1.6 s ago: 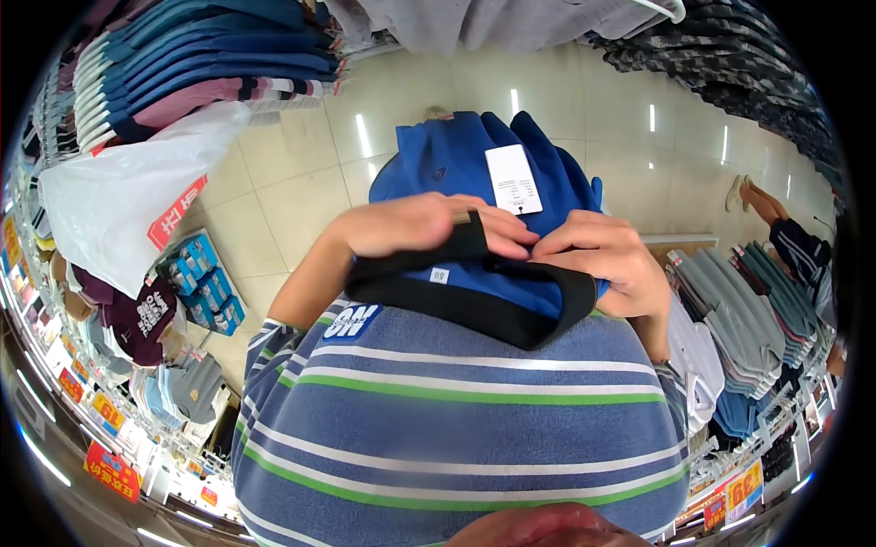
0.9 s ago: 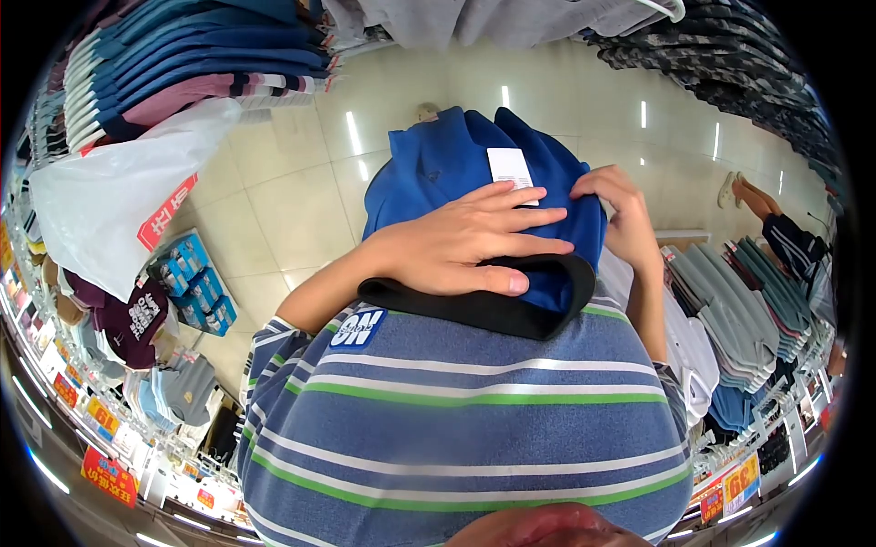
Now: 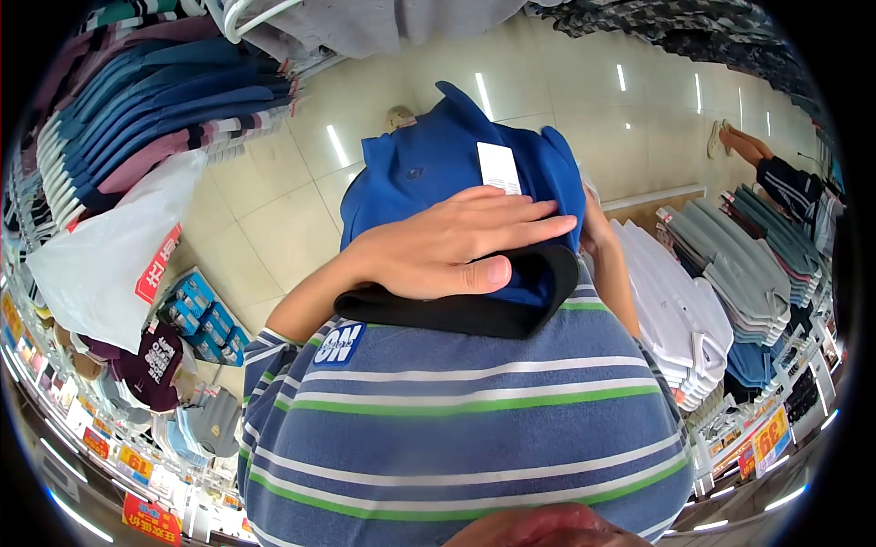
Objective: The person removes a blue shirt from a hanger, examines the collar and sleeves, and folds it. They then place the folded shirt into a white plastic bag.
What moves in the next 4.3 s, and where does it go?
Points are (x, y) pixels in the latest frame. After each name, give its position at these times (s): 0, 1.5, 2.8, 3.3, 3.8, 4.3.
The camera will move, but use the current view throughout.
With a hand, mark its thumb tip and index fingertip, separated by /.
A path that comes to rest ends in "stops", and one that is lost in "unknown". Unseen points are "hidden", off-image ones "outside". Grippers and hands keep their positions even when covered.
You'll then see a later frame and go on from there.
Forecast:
blue polo shirt with black collar: (463, 175) (480, 177) (413, 192) (406, 199) (410, 199) (399, 176)
left hand: (508, 280)/(560, 228) (519, 307)/(554, 253) (522, 326)/(539, 247) (516, 304)/(496, 245) (523, 292)/(497, 254) (487, 310)/(504, 239)
right hand: (580, 176)/(557, 181) (722, 159)/(702, 160) (383, 110)/(372, 103) (364, 164)/(362, 145) (365, 166)/(362, 149) (410, 45)/(394, 31)

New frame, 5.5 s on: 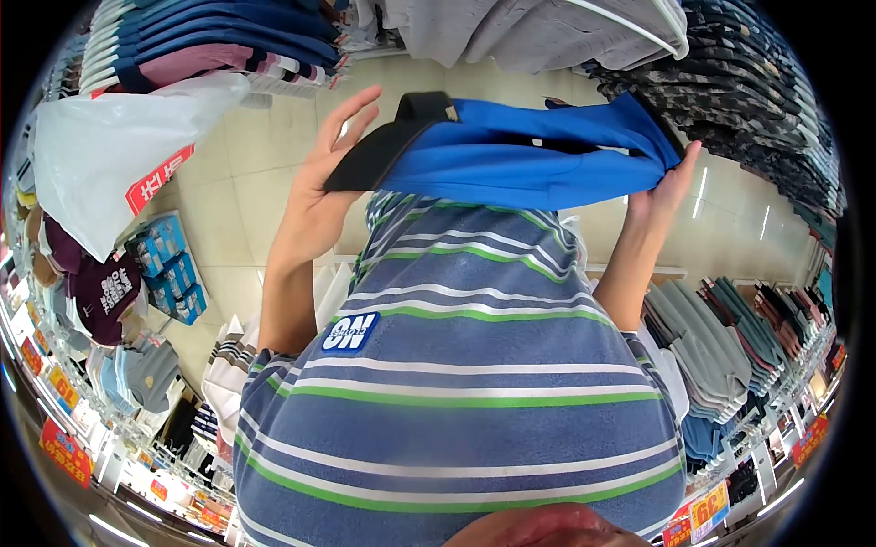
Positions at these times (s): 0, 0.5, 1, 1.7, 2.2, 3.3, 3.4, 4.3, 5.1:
blue polo shirt with black collar: (513, 157) (467, 224) (491, 221) (467, 209) (411, 163) (417, 122) (418, 120) (412, 83) (428, 102)
left hand: (380, 173)/(398, 146) (288, 291)/(315, 286) (393, 311)/(430, 263) (412, 319)/(438, 289) (363, 192)/(373, 167) (385, 138)/(391, 122) (393, 130)/(396, 113) (433, 95)/(409, 47) (458, 123)/(432, 76)
right hand: (698, 146)/(671, 120) (636, 172)/(626, 165) (600, 193)/(608, 202) (466, 185)/(390, 146) (341, 134)/(347, 96) (404, 96)/(397, 79) (411, 89)/(399, 76) (421, 67)/(403, 46) (441, 103)/(431, 72)

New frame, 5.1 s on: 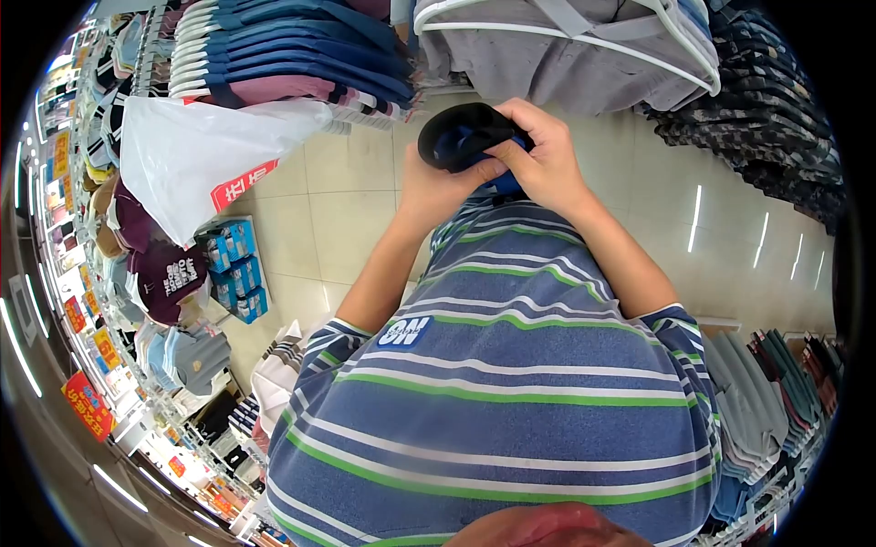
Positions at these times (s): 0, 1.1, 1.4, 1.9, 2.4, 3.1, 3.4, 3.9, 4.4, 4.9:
blue polo shirt with black collar: (482, 148) (533, 195) (525, 207) (524, 216) (513, 208) (499, 204) (479, 191) (455, 175) (439, 174) (431, 175)
left hand: (506, 167)/(486, 125) (505, 237)/(516, 212) (501, 271)/(517, 244) (481, 280)/(506, 262) (446, 271)/(473, 254) (444, 248)/(461, 236) (432, 226)/(428, 204) (387, 212)/(381, 188) (374, 201)/(368, 175) (358, 206)/(346, 174)
right hand: (492, 148)/(484, 121) (548, 218)/(531, 180) (564, 220)/(549, 207) (540, 184)/(546, 172) (571, 143)/(579, 145) (561, 224)/(545, 187) (531, 207)/(537, 178) (532, 169)/(536, 155) (514, 169)/(502, 147) (504, 172)/(497, 153)

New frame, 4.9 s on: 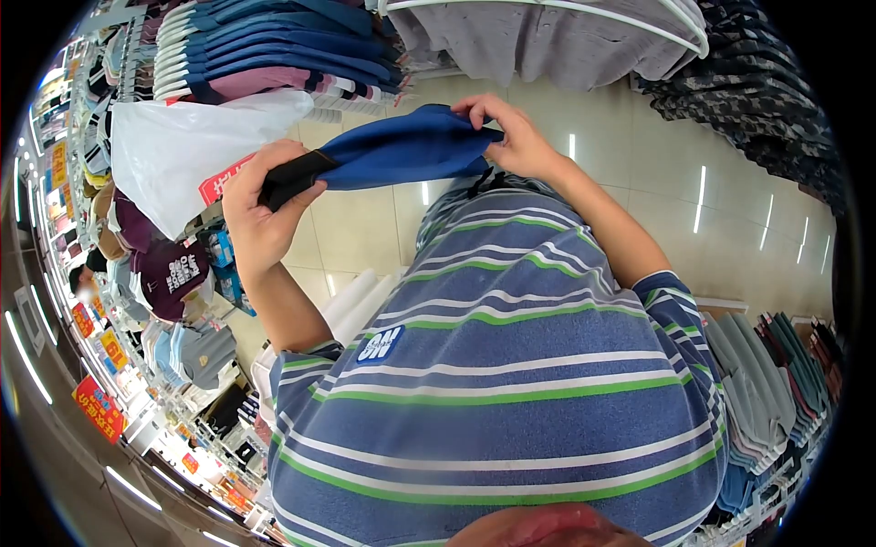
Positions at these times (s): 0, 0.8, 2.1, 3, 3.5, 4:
blue polo shirt with black collar: (397, 150) (391, 144) (417, 103) (454, 212) (472, 241) (434, 207)
left hand: (320, 186)/(303, 155) (305, 187)/(289, 155) (281, 166)/(257, 131) (428, 403)/(519, 299) (459, 436)/(585, 328) (483, 392)/(519, 325)
right hand: (480, 145)/(470, 125) (485, 125)/(481, 114) (609, 51)/(594, 36) (663, 261)/(658, 250) (663, 244)/(654, 219) (430, 264)/(404, 255)

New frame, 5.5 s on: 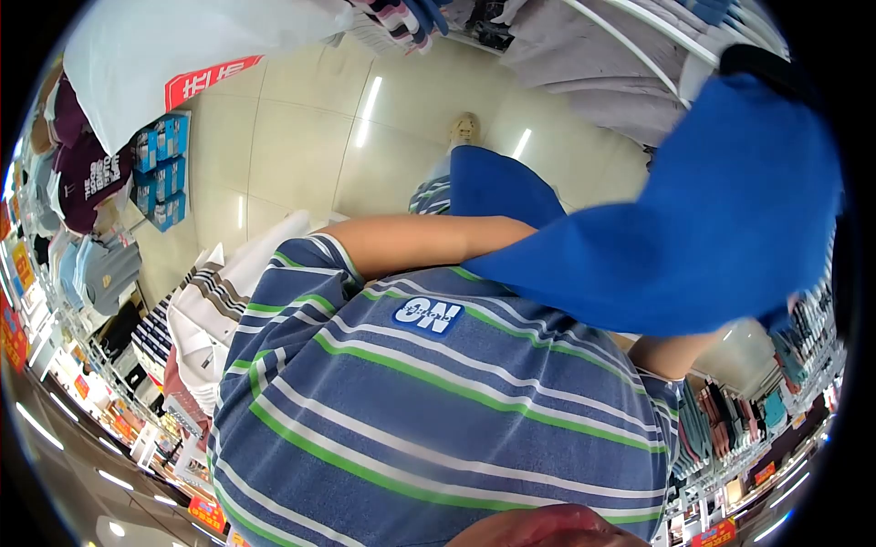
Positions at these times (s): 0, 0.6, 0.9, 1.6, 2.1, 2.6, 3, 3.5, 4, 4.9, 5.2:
blue polo shirt with black collar: (637, 246) (511, 234) (515, 233) (504, 215) (505, 183) (496, 172) (499, 167) (496, 162) (492, 126) (465, 160) (443, 142)
left hand: (632, 246)/(652, 221) (495, 207)/(507, 181) (485, 216)/(473, 196) (441, 227)/(453, 212) (463, 172)/(455, 152) (457, 171)/(434, 135) (476, 192)/(491, 174) (460, 167)/(499, 155) (498, 107)/(527, 100) (437, 192)/(424, 131) (407, 166)/(400, 108)
right hand: (766, 245)/(765, 222) (512, 206)/(506, 187) (514, 173)/(503, 141) (492, 204)/(465, 191) (520, 160)/(498, 165) (546, 172)/(528, 182) (535, 187)/(545, 172) (507, 178)/(498, 151) (512, 141)/(514, 130) (492, 164)/(493, 125) (463, 175)/(477, 123)

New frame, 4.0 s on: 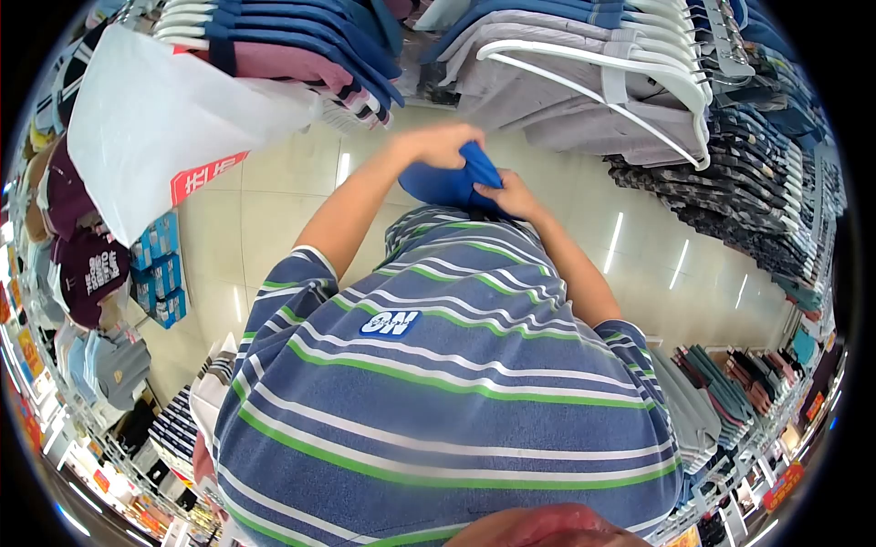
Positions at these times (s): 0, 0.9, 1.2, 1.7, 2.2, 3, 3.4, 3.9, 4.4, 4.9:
blue polo shirt with black collar: (456, 181) (436, 238) (400, 229) (75, 314) (18, 239) (64, 187) (119, 155) (169, 142) (230, 119) (116, 154)
white plastic bag with red logo: (164, 130) (164, 130) (164, 130) (164, 130) (164, 130) (145, 146) (133, 152) (143, 147) (129, 130) (140, 113)
left hand: (456, 162)/(479, 150) (419, 248)/(398, 199) (391, 230)/(374, 183) (120, 278)/(90, 259) unknown
right hand: (476, 189)/(476, 179) (460, 213)/(454, 180) (438, 228)/(440, 182) (191, 238)/(163, 160) unknown

